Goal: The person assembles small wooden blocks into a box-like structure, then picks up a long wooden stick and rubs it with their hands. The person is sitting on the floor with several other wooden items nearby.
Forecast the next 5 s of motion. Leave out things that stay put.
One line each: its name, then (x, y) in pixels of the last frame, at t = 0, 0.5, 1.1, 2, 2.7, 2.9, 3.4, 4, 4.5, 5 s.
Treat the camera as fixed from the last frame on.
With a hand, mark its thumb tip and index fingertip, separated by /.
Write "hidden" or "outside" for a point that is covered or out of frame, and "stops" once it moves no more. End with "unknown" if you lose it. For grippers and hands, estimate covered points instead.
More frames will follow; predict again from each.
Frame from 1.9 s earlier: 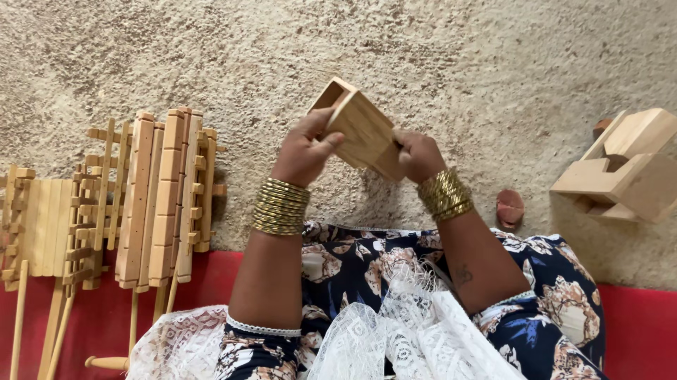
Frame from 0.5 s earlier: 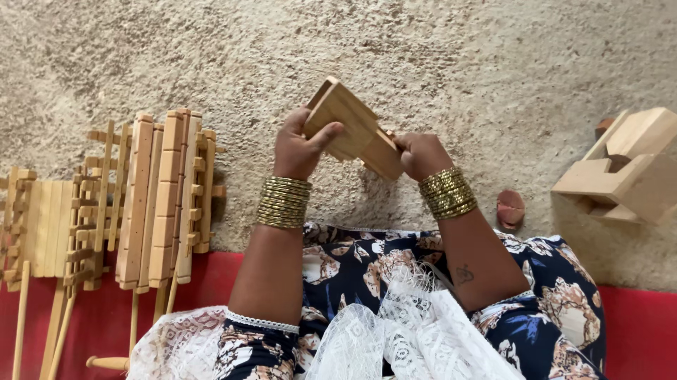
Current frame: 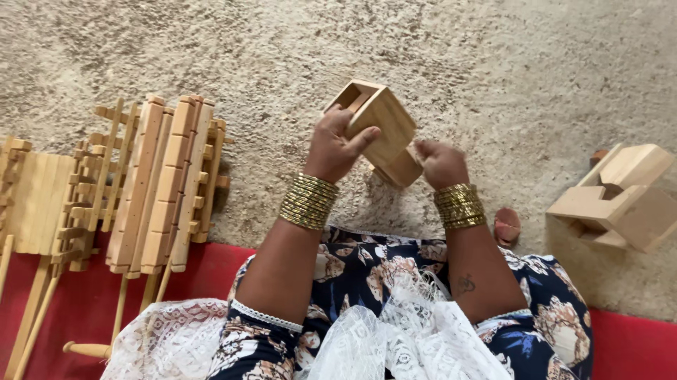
wooden toy truck body: (379, 131) (387, 114) (396, 119) (431, 160) (401, 148) (394, 151) (391, 159) (389, 160) (384, 163) (400, 161)
left hand: (380, 130)/(365, 132) (399, 154)/(400, 141) (421, 165)/(419, 142) (431, 186)/(429, 161) (413, 188)/(379, 135) (405, 184)/(366, 133) (408, 196)/(363, 132) (406, 204)/(371, 143) (404, 201)/(371, 138) (408, 208)/(390, 147)
right hand: (434, 147)/(417, 137) (432, 126)/(427, 110) (413, 136)/(411, 130) (466, 132)/(443, 124) (441, 127)/(422, 124) (442, 109)/(421, 104) (402, 117)/(383, 111) (393, 118)/(373, 114) (386, 128)/(362, 127) (406, 145)/(404, 144)

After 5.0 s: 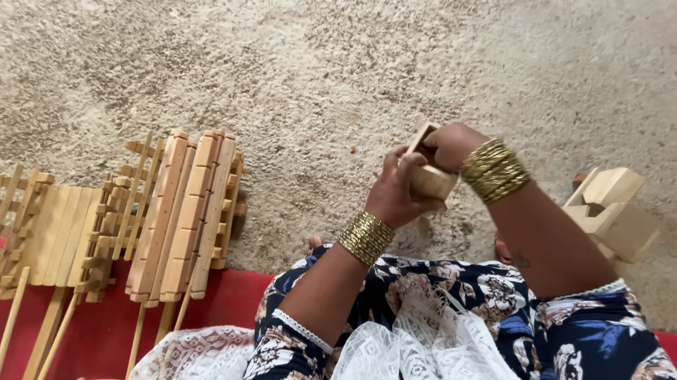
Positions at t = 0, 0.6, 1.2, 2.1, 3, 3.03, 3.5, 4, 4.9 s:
wooden toy truck body: (431, 169) (432, 168) (418, 157) (382, 148) (379, 158) (378, 158) (370, 163) (378, 160) (381, 161)
small brown sandpaper piece: hidden hidden (463, 175) (441, 173) hidden hidden hidden (429, 161) (431, 158)
left hand: (441, 208)/(426, 155) (442, 208)/(428, 156) (426, 189)/(406, 153) (378, 152)/(352, 146) (374, 148)/(367, 144) (369, 146)/(362, 144) (346, 140)/(349, 145) (361, 142)/(359, 145) (392, 172)/(385, 168)
right hand: (433, 156)/(429, 156) (441, 152)/(427, 150) (476, 184)/(467, 170) (447, 194)/(436, 178) (411, 158)/(404, 153) (407, 163)/(398, 156) (417, 160)/(414, 159) (438, 164)/(433, 153) (437, 163)/(430, 149)

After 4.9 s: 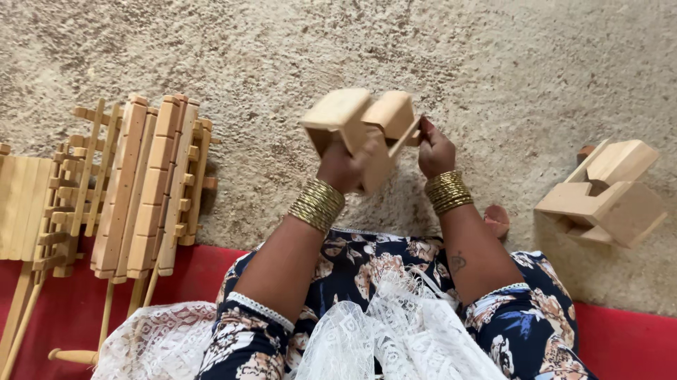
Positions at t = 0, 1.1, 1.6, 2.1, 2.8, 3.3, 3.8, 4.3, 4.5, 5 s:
wooden toy truck body: (362, 132) (341, 139) (335, 143) (341, 142) (343, 140) (341, 143) (338, 127) stops
small brown sandpaper piece: (420, 129) (363, 129) (391, 118) (388, 131) (385, 131) (382, 131) (389, 123) (354, 136) (339, 142) (361, 142)
left hand: (372, 145)/(367, 140) (313, 109)/(326, 110) (318, 106)/(335, 117) (323, 107)/(340, 127) (335, 113)/(349, 138) (320, 109)/(342, 132) (289, 104)/(313, 117) (289, 108)/(306, 114) (275, 113)/(307, 120) (275, 115)/(308, 121)
right hand: (426, 134)/(420, 118) (369, 148)/(360, 136) (398, 129)/(389, 117) (393, 137)/(384, 123) (365, 153)/(351, 155) (395, 135)/(380, 131) (386, 131)/(383, 128) (368, 136)/(357, 128) (340, 163)/(329, 155) (342, 164)/(331, 158)

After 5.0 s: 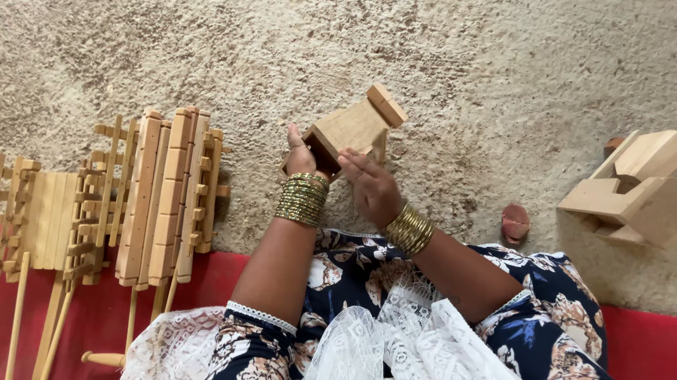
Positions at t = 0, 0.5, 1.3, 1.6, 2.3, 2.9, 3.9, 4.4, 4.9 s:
wooden toy truck body: (347, 133) (350, 137) (348, 138) (349, 142) (352, 147) (350, 145) (348, 147) stops
small brown sandpaper piece: (372, 146) (390, 145) (368, 131) hidden hidden (394, 146) (386, 138) (392, 138) hidden
left hand: (285, 122)/(318, 126) (292, 118)/(311, 123) (310, 113)/(339, 138) (313, 114)/(340, 140) (332, 118)/(345, 146) (327, 116)/(345, 142) (318, 115)/(339, 135) (315, 114)/(336, 137) (308, 115)/(333, 138)
right hand: (351, 169)/(340, 163) (396, 149)/(393, 142) (369, 152)/(373, 118) (379, 153)/(381, 124) (395, 156)/(395, 121) (393, 140)/(389, 135) (386, 140)/(380, 134) (390, 140)/(387, 132) (380, 146)/(377, 144)

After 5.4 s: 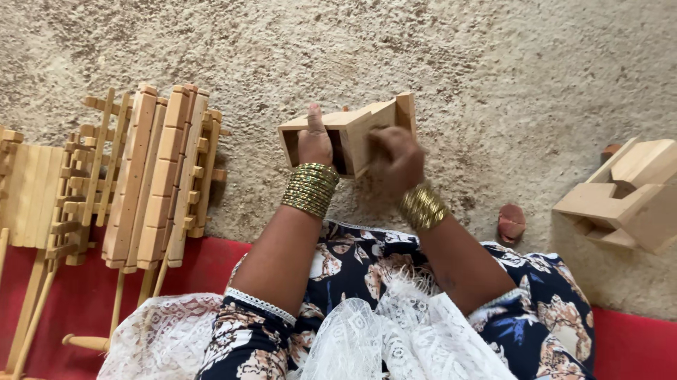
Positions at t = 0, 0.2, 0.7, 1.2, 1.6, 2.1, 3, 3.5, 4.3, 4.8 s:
wooden toy truck body: (349, 134) (350, 135) (352, 137) (358, 120) (359, 129) (365, 128) (392, 141) (363, 139) (364, 148) (372, 154)
left hand: (312, 102)/(336, 124) (317, 102)/(338, 132) (337, 106)/(339, 120) (331, 106)/(357, 98) (323, 96)/(356, 108) (353, 112)/(367, 115) (397, 149)/(398, 128) (325, 128)/(328, 97) (350, 149)/(348, 120) (376, 157)/(363, 161)
right hand: (383, 135)/(373, 133) (388, 132)/(385, 127) (401, 125)/(395, 123) (357, 159)/(355, 151) (403, 126)/(403, 122) (395, 131)/(397, 125) (409, 118)/(393, 124) (405, 156)/(400, 144) (378, 114)/(362, 92) (420, 157)/(415, 135)

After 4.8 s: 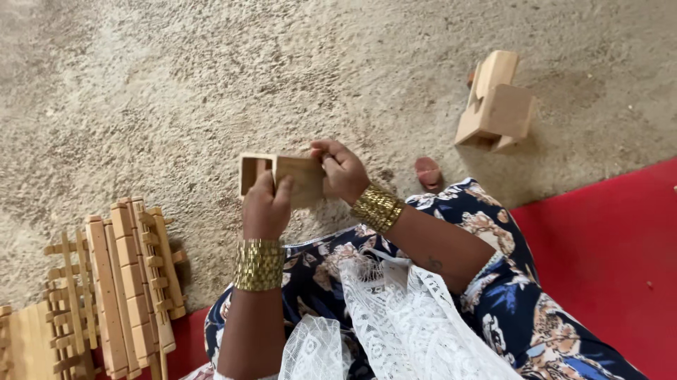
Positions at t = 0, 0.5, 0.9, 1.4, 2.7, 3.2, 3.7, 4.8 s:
wooden toy truck body: (286, 177) (416, 126) (642, 126) (542, 121) (551, 107) (551, 107) hidden hidden
small brown sandpaper piece: (318, 154) (447, 184) (651, 195) (553, 170) (574, 171) (428, 144) (260, 211) (184, 284)
long notched wooden stick: (132, 283) (132, 283) (132, 283) (132, 283) (132, 283) (132, 283) (132, 283) (88, 245)
left hand: (286, 178)/(281, 186) (385, 172)/(370, 143) (614, 156)/(590, 127) (534, 155)/(524, 150) (540, 170)/(526, 147) (425, 151)/(420, 140) (245, 229)/(248, 221) (168, 298)/(178, 288)
right hand: (325, 160)/(312, 147) (424, 202)/(438, 151) (613, 192)/(656, 136) (534, 171)/(554, 140) (563, 170)/(594, 143) (427, 162)/(412, 133) (269, 219)/(267, 213) (190, 282)/(178, 276)

